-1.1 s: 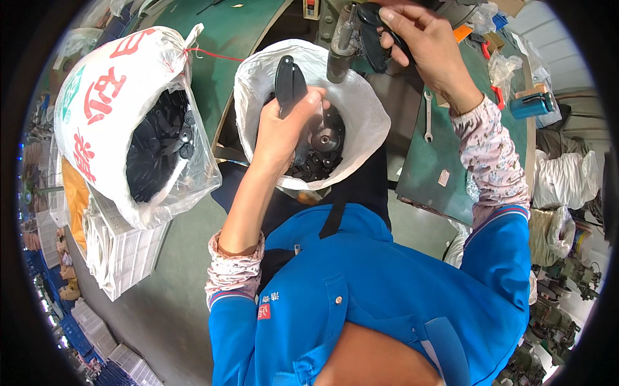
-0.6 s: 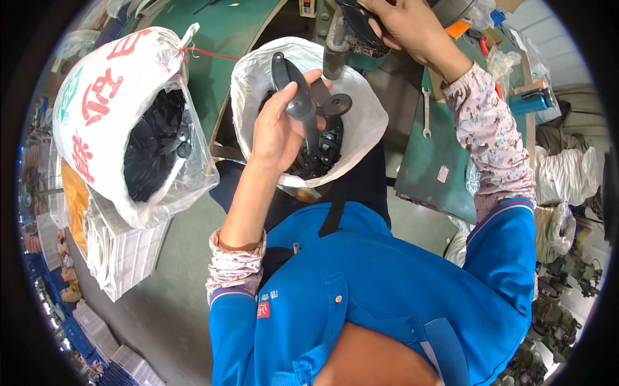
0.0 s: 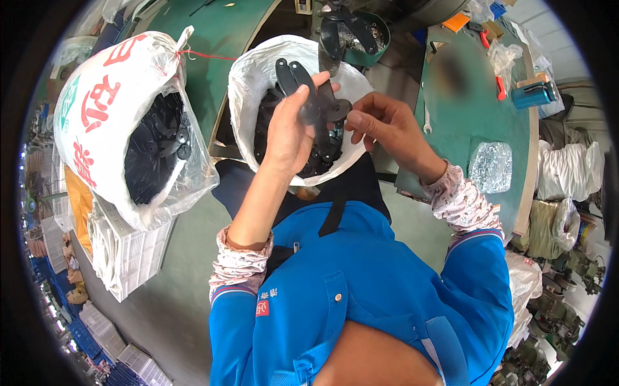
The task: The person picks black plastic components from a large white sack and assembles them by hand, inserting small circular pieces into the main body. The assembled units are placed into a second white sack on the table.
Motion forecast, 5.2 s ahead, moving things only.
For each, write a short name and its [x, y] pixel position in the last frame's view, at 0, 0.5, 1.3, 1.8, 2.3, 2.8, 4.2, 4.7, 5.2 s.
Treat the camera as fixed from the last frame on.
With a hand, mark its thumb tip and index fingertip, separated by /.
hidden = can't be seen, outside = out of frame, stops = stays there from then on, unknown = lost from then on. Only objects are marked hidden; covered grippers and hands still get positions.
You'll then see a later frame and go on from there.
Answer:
black plastic multi-arm assembly: [343, 27] [343, 27] [338, 85] [357, 62] [351, 30] [330, 25] [346, 26] [350, 18] hidden
bunch of black plastic arms: [314, 102] [306, 98] [320, 150] [326, 76] [312, 55] [259, 77] [314, 32] hidden hidden
left hand: [299, 85]/[324, 76] [305, 93]/[315, 76] [311, 99]/[336, 113] [327, 55]/[331, 58] [318, 22]/[323, 26] [251, 75]/[250, 54] [299, 7]/[309, 18] [333, 8]/[339, 19] [213, 128]/[212, 105]
right hand: [356, 114]/[351, 112] [358, 106]/[357, 100] [345, 88]/[341, 72] [349, 53]/[345, 56] [351, 21]/[348, 39] [348, 17]/[356, 30] [350, 18]/[343, 42] [356, 6]/[346, 22] [305, 94]/[303, 90]

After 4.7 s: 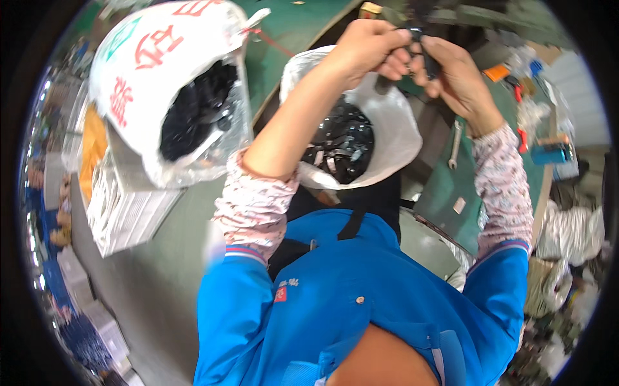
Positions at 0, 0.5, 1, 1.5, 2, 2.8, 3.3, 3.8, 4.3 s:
bunch of black plastic arms: hidden hidden hidden hidden [203, 99] [368, 105] [369, 98] [366, 92] [354, 91]
black plastic arm with round end: hidden hidden hidden hidden hidden [397, 107] [402, 104] [418, 44] [411, 55]
left hand: [405, 37]/[406, 47] [260, 112]/[266, 90] [222, 125]/[231, 95] [231, 130]/[232, 110] [208, 108]/[210, 100] [370, 121]/[372, 110] [370, 115]/[371, 99] [366, 104]/[364, 89] [354, 96]/[351, 81]
right hand: [424, 40]/[412, 52] [358, 105]/[355, 102] [248, 143]/[256, 145] [262, 143]/[263, 150] [275, 129]/[275, 119] [399, 99]/[386, 82] [405, 91]/[391, 75] [419, 26]/[409, 24] [422, 58]/[415, 56]

